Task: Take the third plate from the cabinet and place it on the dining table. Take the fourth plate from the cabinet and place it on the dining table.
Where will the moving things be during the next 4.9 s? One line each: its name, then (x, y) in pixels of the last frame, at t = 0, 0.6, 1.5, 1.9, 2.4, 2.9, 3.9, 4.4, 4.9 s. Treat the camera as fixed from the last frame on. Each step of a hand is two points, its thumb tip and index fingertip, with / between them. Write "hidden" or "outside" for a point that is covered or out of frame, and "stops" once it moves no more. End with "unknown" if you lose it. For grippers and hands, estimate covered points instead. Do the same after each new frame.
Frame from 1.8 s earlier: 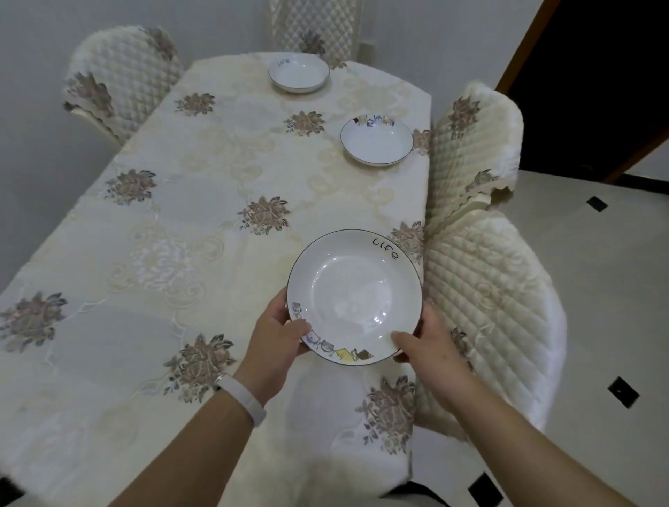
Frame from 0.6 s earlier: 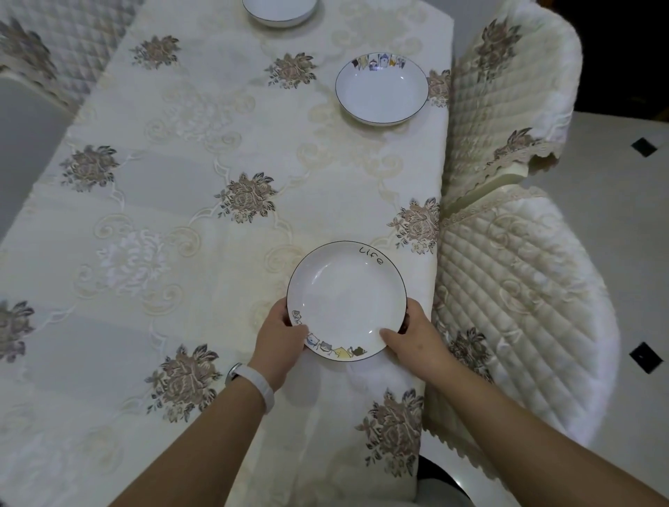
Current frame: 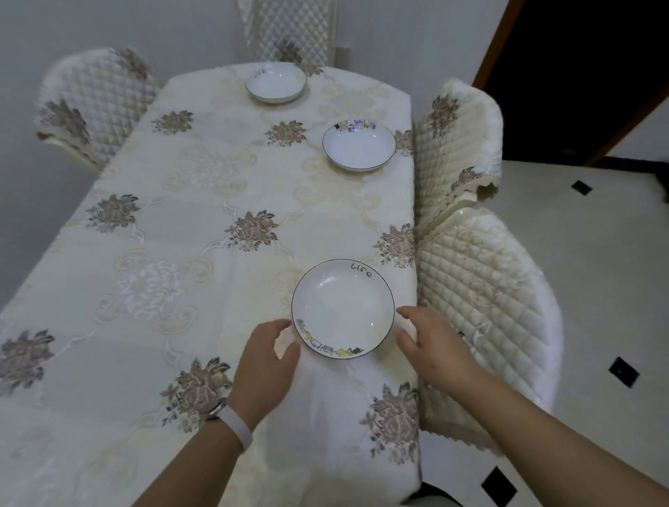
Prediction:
left hand: (296, 342)/(291, 324) (366, 402)/(369, 369) outside unknown
right hand: (396, 328)/(397, 309) (452, 411)/(456, 387) outside unknown

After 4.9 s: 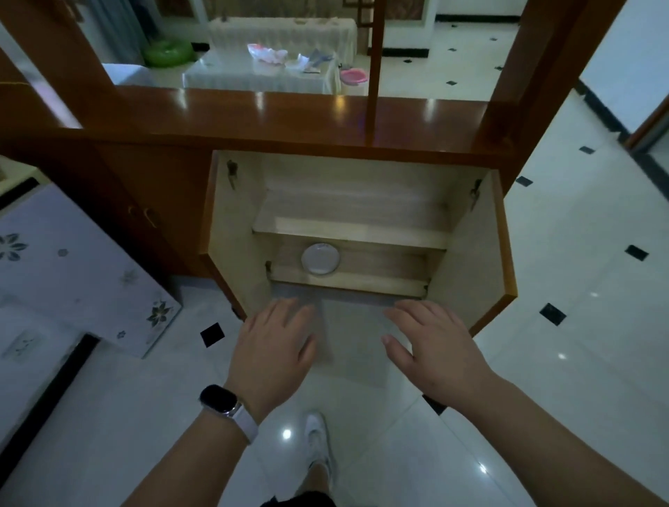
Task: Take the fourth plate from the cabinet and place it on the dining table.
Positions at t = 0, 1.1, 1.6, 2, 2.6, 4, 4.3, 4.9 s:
white plate with cartoon cats and 'Life' lettering: (320, 258) (320, 258) (320, 258) (320, 258) (320, 258) (321, 261) (319, 268) (318, 282)
left hand: (308, 339)/(306, 314) (281, 227)/(282, 217) (309, 228)/(304, 222) (318, 247)/(312, 242) (318, 278)/(313, 272) (310, 270)/(309, 265) (308, 280)/(304, 270) (302, 300)/(297, 287)
right hand: (388, 339)/(392, 324) (326, 220)/(337, 221) (338, 215)/(341, 216) (336, 245)/(339, 245) (341, 276)/(345, 272) (334, 266)/(335, 264) (336, 274)/(336, 268) (338, 291)/(339, 282)

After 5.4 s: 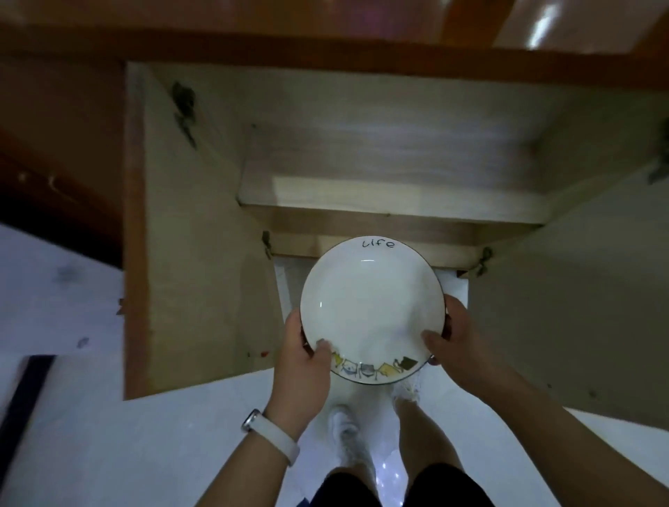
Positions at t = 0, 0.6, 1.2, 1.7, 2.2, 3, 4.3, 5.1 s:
white plate with cartoon cats and 'Life' lettering: (372, 309) outside hidden hidden hidden hidden hidden hidden
left hand: (324, 343)/(320, 302) (543, 462)/(645, 395) unknown
right hand: (424, 336)/(426, 301) outside unknown

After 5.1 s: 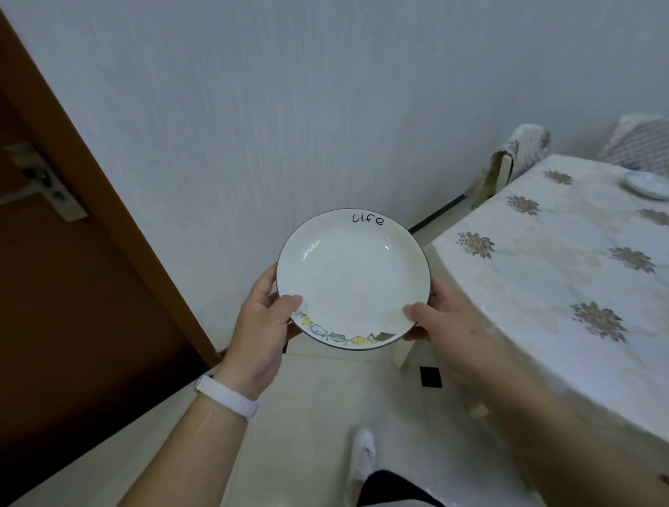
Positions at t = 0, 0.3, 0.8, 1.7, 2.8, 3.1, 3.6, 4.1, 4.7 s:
white plate with cartoon cats and 'Life' lettering: (353, 279) (348, 234) (395, 160) (425, 121) (501, 113) (533, 107) (569, 119) (578, 145) (567, 173)
left hand: (301, 302)/(298, 261) (305, 248)/(304, 216) (363, 169)/(364, 148) (401, 122)/(408, 109) (481, 109)/(491, 100) (511, 105)/(523, 97) (550, 115)/(567, 105) (565, 138)/(585, 131) (560, 163)/(577, 163)
right hand: (406, 311)/(396, 280) (387, 262)/(384, 237) (424, 178)/(420, 164) (442, 137)/(446, 124) (509, 127)/(516, 122) (540, 121)/(547, 114) (567, 133)/(578, 130) (566, 155)/(578, 158) (553, 179)/(563, 186)

